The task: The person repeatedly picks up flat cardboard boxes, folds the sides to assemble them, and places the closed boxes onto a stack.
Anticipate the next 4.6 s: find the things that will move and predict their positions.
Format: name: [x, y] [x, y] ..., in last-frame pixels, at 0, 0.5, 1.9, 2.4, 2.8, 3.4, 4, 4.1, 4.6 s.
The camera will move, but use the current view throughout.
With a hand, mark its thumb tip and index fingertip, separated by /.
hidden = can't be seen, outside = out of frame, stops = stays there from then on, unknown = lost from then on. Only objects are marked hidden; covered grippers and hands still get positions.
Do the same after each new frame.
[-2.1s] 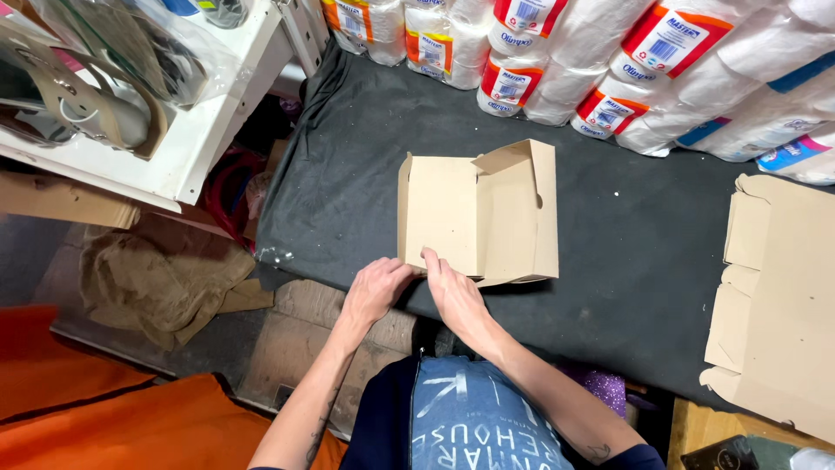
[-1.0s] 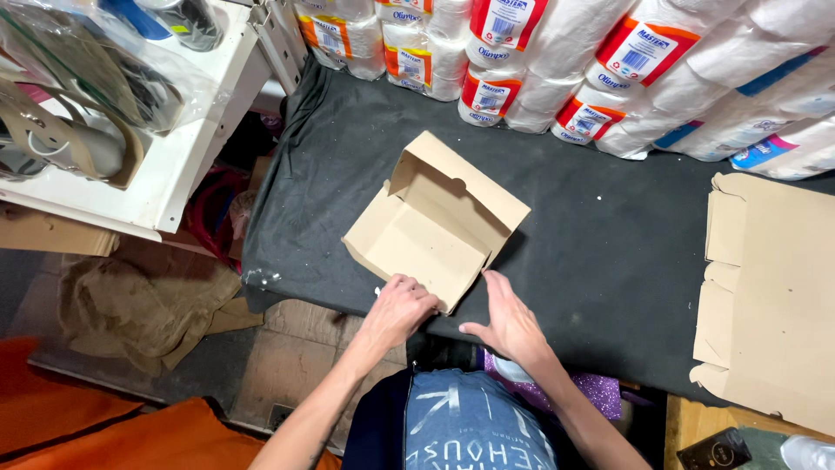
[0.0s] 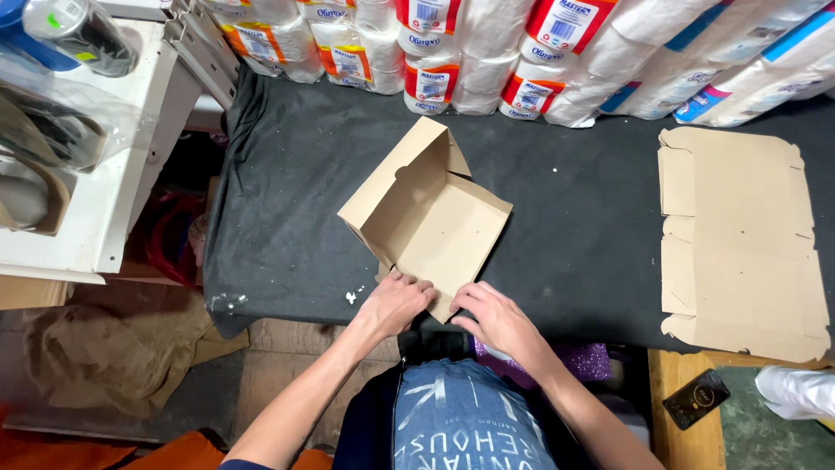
brown cardboard box with hinged lid: [425, 219] [434, 212] [436, 196] [422, 196] [413, 203] [438, 194] [415, 198] [413, 198] [437, 197]
left hand: [408, 316]/[426, 298] [440, 279]/[436, 278] [451, 282]/[456, 274] [389, 289]/[412, 258] [378, 284]/[388, 280] [420, 267]/[429, 263] [410, 265]/[386, 246] [405, 267]/[378, 240] [405, 256]/[355, 237]
right hand: [459, 323]/[456, 314] [467, 314]/[480, 295] [472, 277]/[465, 255] [435, 280]/[434, 276] [437, 266]/[438, 269] [443, 265]/[441, 273] [430, 263]/[426, 265] stops

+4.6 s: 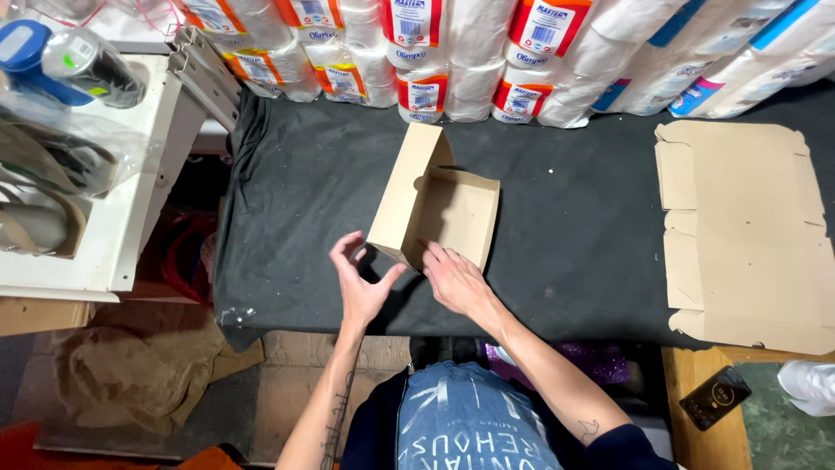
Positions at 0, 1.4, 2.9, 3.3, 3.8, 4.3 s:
brown cardboard box with hinged lid: [433, 202] [414, 195] [408, 201] [415, 198] [413, 204] [417, 207]
left hand: [403, 261]/[354, 245] [402, 237]/[391, 219] [402, 263]/[402, 264] [412, 264]/[425, 260] [404, 277]/[410, 259] [363, 234]/[326, 229]
right hand: [425, 270]/[428, 269] [423, 274]/[431, 272] [430, 265]/[437, 270] [446, 273]/[440, 256] [449, 281]/[451, 271] [470, 261]/[490, 228]

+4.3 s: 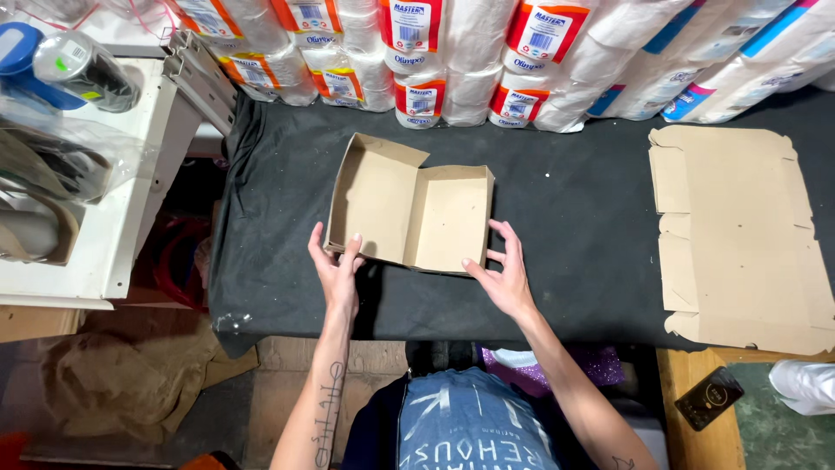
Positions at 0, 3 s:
brown cardboard box with hinged lid: [412, 209] outside
left hand: [357, 237]/[319, 232] [505, 327]/[517, 335]
right hand: [465, 263]/[485, 230] outside

